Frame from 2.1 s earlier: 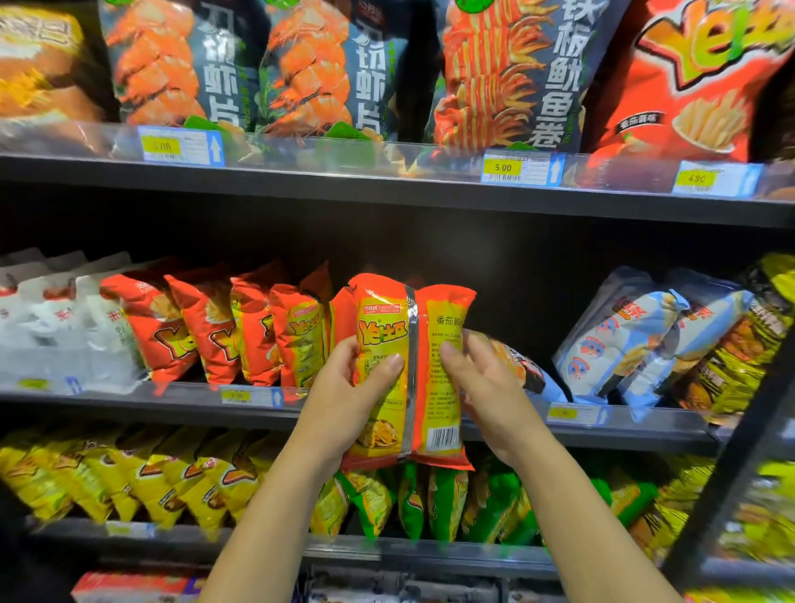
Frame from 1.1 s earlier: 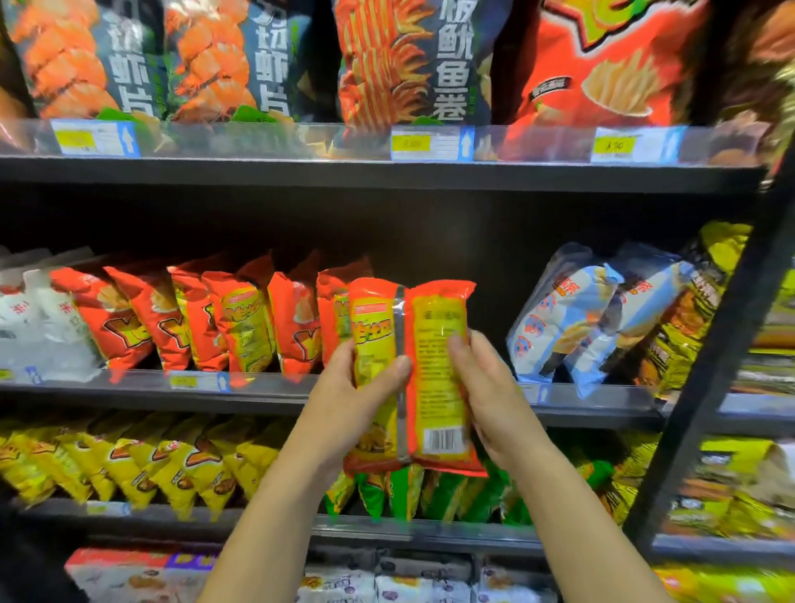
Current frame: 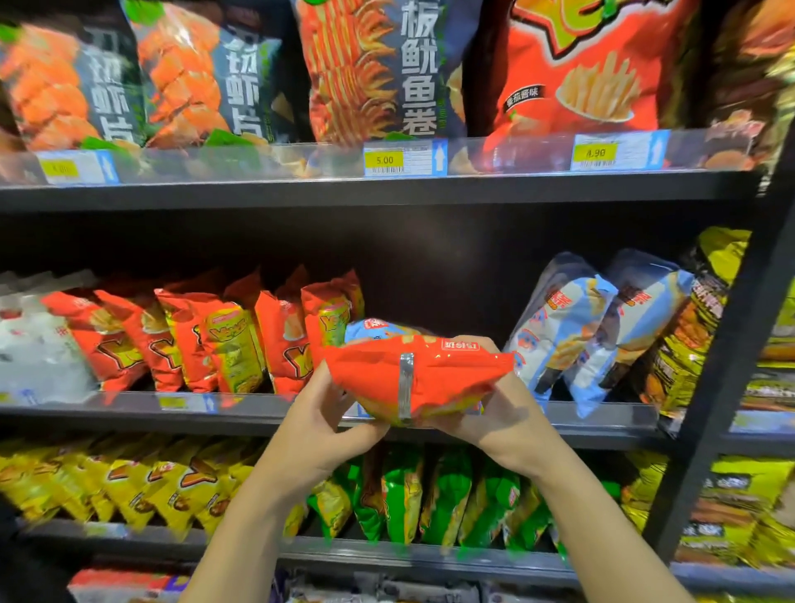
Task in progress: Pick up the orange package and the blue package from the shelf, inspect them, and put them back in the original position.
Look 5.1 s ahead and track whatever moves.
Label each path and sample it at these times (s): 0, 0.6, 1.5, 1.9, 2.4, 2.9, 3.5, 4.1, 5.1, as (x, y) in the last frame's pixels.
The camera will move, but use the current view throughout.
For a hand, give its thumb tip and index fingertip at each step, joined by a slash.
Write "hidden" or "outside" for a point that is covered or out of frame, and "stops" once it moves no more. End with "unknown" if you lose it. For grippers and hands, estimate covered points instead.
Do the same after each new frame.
orange snack bag: (416, 373) (403, 372) (369, 366) (385, 364) (391, 364) (310, 330) (298, 330) (392, 307) (380, 325)
blue shrimp snack bag: (379, 332) hidden hidden hidden hidden (403, 354) (391, 335) (473, 306) (463, 302)
left hand: (390, 421)/(382, 357) (381, 323)/(404, 338) (397, 365)/(370, 319) (385, 356)/(377, 332) (386, 337)/(377, 336) (317, 327)/(291, 311) (305, 329)/(280, 312) (408, 309)/(366, 305) (393, 330)/(339, 313)
right hand: (425, 419)/(440, 367) (420, 321)/(410, 348) (438, 347)/(426, 323) (419, 353)/(410, 336) (410, 333)/(413, 331) (403, 372)/(419, 320) (411, 362)/(413, 315) (474, 316)/(493, 279) (476, 315)/(488, 270)

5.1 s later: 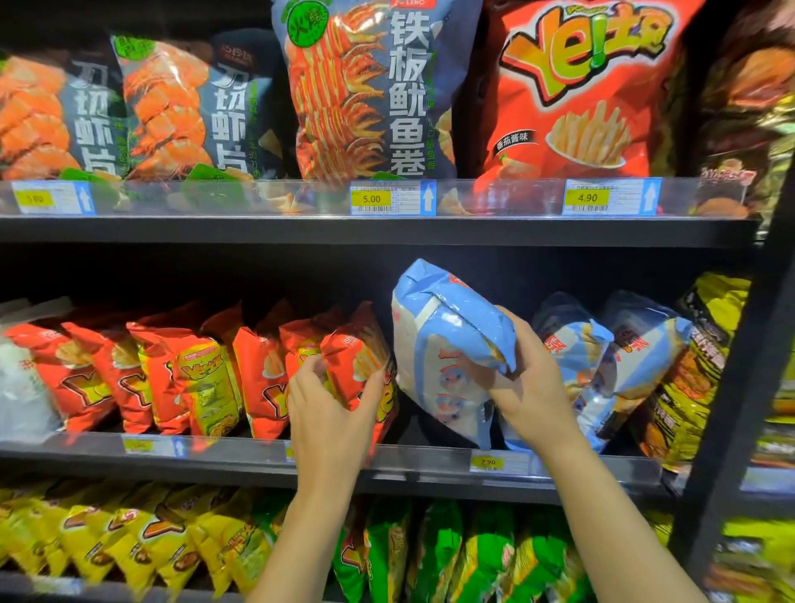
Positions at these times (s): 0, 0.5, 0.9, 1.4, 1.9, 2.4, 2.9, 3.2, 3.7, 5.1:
blue shrimp snack bag: (450, 352) (438, 428) (432, 435) (443, 440) (395, 460) (423, 456) (431, 444) (418, 441) (432, 414) (445, 400)
left hand: (377, 374)/(321, 354) (406, 403)/(411, 382) (404, 412)/(403, 388) (383, 402)/(385, 384) (362, 439)/(380, 426) (408, 495)/(390, 429) (391, 483)/(376, 405) (382, 385)/(397, 404) (374, 371)/(362, 356) (447, 436)/(428, 386)
right hand: (465, 362)/(478, 314) (467, 357)/(452, 358) (455, 408)/(449, 387) (470, 414)/(461, 393) (500, 426)/(467, 406) (431, 497)/(443, 449) (433, 493)/(445, 439) (440, 393)/(427, 416) (441, 387)/(450, 379) (483, 406)/(479, 376)

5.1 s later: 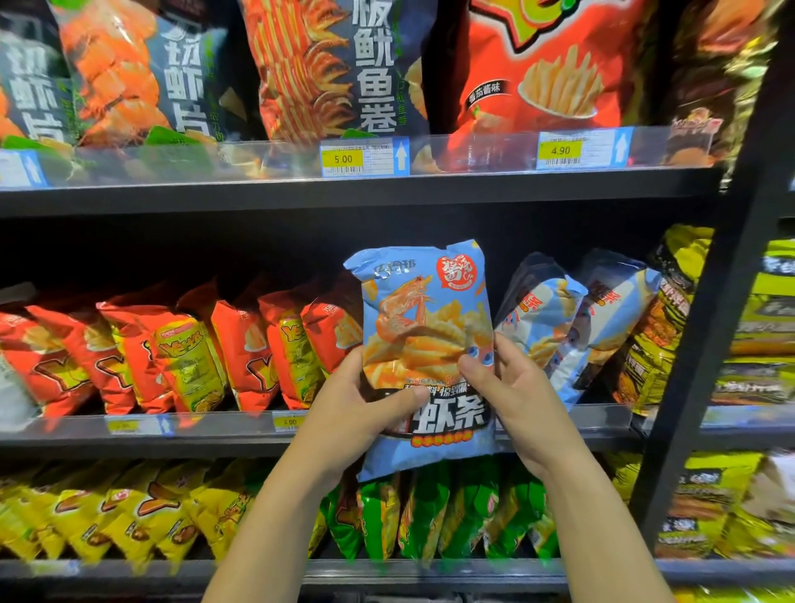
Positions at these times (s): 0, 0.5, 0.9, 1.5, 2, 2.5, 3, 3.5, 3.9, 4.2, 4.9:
blue shrimp snack bag: (425, 358) (429, 312) (420, 299) (416, 309) (421, 322) (432, 330) (423, 313) stops
blue shrimp snack bag: (540, 311) (537, 327) (540, 324) (526, 321) (531, 316) (554, 305) (540, 415) (494, 420) (510, 446) (528, 447) (538, 440)
left hand: (428, 391)/(409, 347) (442, 342)/(406, 310) (442, 322)/(399, 305) (436, 342)/(389, 334) (423, 343)/(383, 316) (435, 340)/(409, 316) (506, 428)/(482, 384) (490, 438)/(462, 389) (406, 428)/(413, 395) (387, 407)/(403, 395) (510, 447)/(495, 410)
right hand: (462, 361)/(459, 334) (519, 322)/(592, 299) (507, 318)/(591, 293) (505, 320)/(575, 291) (509, 314)/(575, 279) (542, 292)/(586, 256) (542, 393)/(535, 337) (517, 422)/(509, 382) (557, 442)/(522, 408) (585, 456)/(525, 417) (669, 386)/(583, 374)

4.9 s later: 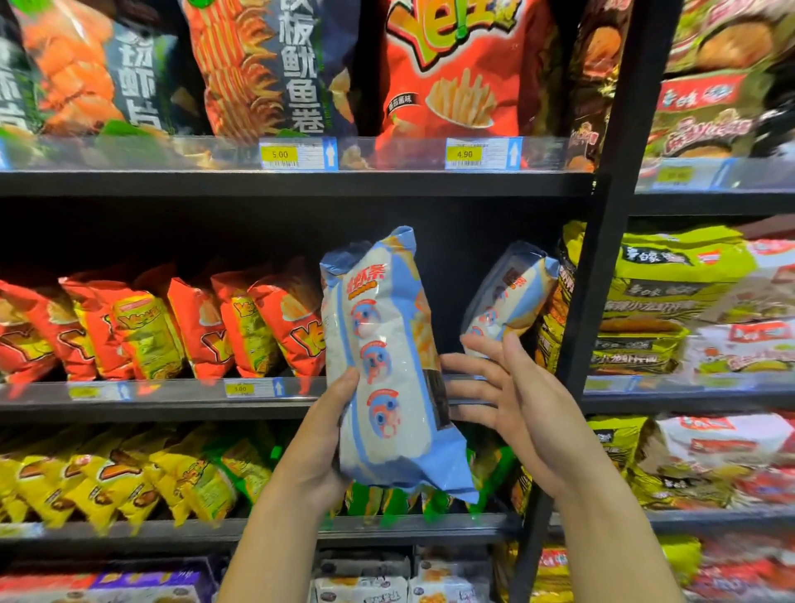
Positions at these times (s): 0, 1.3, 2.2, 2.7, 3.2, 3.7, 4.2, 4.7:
blue shrimp snack bag: (391, 370) (433, 365) (423, 365) (414, 361) (397, 383) (423, 365) (431, 307) (446, 276)
left hand: (379, 380)/(393, 364) (410, 410)/(392, 346) (376, 321)/(397, 328) (431, 377)/(385, 329) (396, 395)/(378, 354) (415, 388)/(403, 348) (429, 329)/(403, 301) (443, 291)/(413, 277)
right hand: (507, 338)/(464, 336) (442, 401)/(449, 363) (454, 329)/(424, 334) (428, 386)/(435, 331) (445, 381)/(444, 346) (448, 377)/(441, 355) (474, 340)/(497, 321) (485, 317)/(549, 317)

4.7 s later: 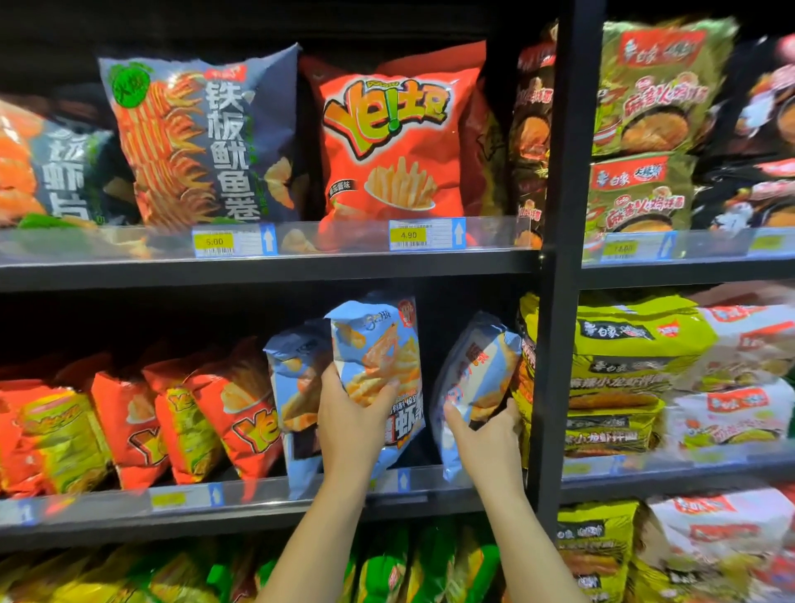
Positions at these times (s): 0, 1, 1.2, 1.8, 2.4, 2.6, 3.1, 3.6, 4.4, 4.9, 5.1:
blue shrimp snack bag: (379, 379) (372, 373) (370, 376) (327, 413) stops
blue shrimp snack bag: (476, 383) (468, 351) (465, 356) (421, 463) (379, 540) (383, 560) (410, 562) (385, 579) (354, 560) (383, 549) (380, 541)
left hand: (397, 376)/(363, 363) (394, 391)/(347, 387) (392, 396)/(328, 375) (391, 461)/(375, 422) (376, 534)/(366, 495) (386, 549)/(367, 507) (325, 505)/(348, 491) (369, 513)/(365, 481) (360, 518)/(352, 474) (378, 561)/(355, 484) (373, 551)/(355, 459)
right hand: (448, 399)/(518, 393) (449, 378)/(491, 371) (446, 381)/(488, 369) (446, 487)/(448, 444) (419, 520)/(425, 490) (413, 532)/(422, 498) (453, 510)/(438, 494) (420, 510)/(421, 495) (397, 521)/(406, 468) (402, 552)/(416, 479) (416, 542)/(423, 484)

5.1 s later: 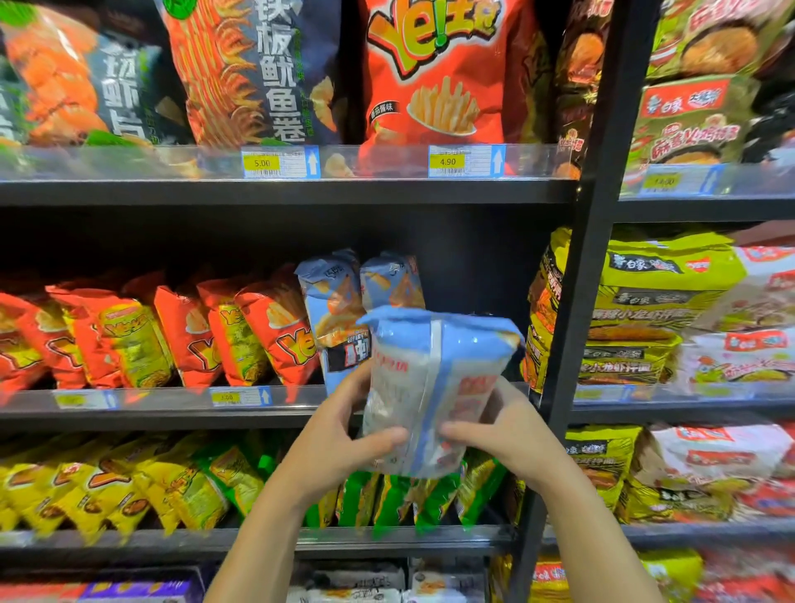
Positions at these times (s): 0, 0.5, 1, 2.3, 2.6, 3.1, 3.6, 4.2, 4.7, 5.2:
blue shrimp snack bag: (393, 286) (393, 286) (393, 286) (393, 286) (393, 286) (401, 303) (406, 314) (394, 315) (386, 319) (386, 319)
blue shrimp snack bag: (431, 392) (424, 402) (437, 388) (393, 385) (454, 356) (483, 320) (462, 290) (442, 310) (437, 309) (428, 324)
left hand: (409, 431)/(392, 364) (404, 351)/(419, 371) (392, 363)/(370, 348) (407, 387)/(374, 343) (430, 351)/(426, 325) (410, 326)/(388, 279) (401, 309)/(385, 278) (389, 310)/(374, 277) (357, 331)/(345, 297) (253, 430)/(230, 389)
right hand: (443, 432)/(449, 389) (442, 353)/(428, 376) (445, 375)/(453, 357) (428, 403)/(442, 350) (426, 403)/(467, 336) (467, 340)/(504, 308) (442, 314)/(483, 278) (427, 338)/(463, 309) (438, 339)/(467, 326) (303, 429)/(344, 389)

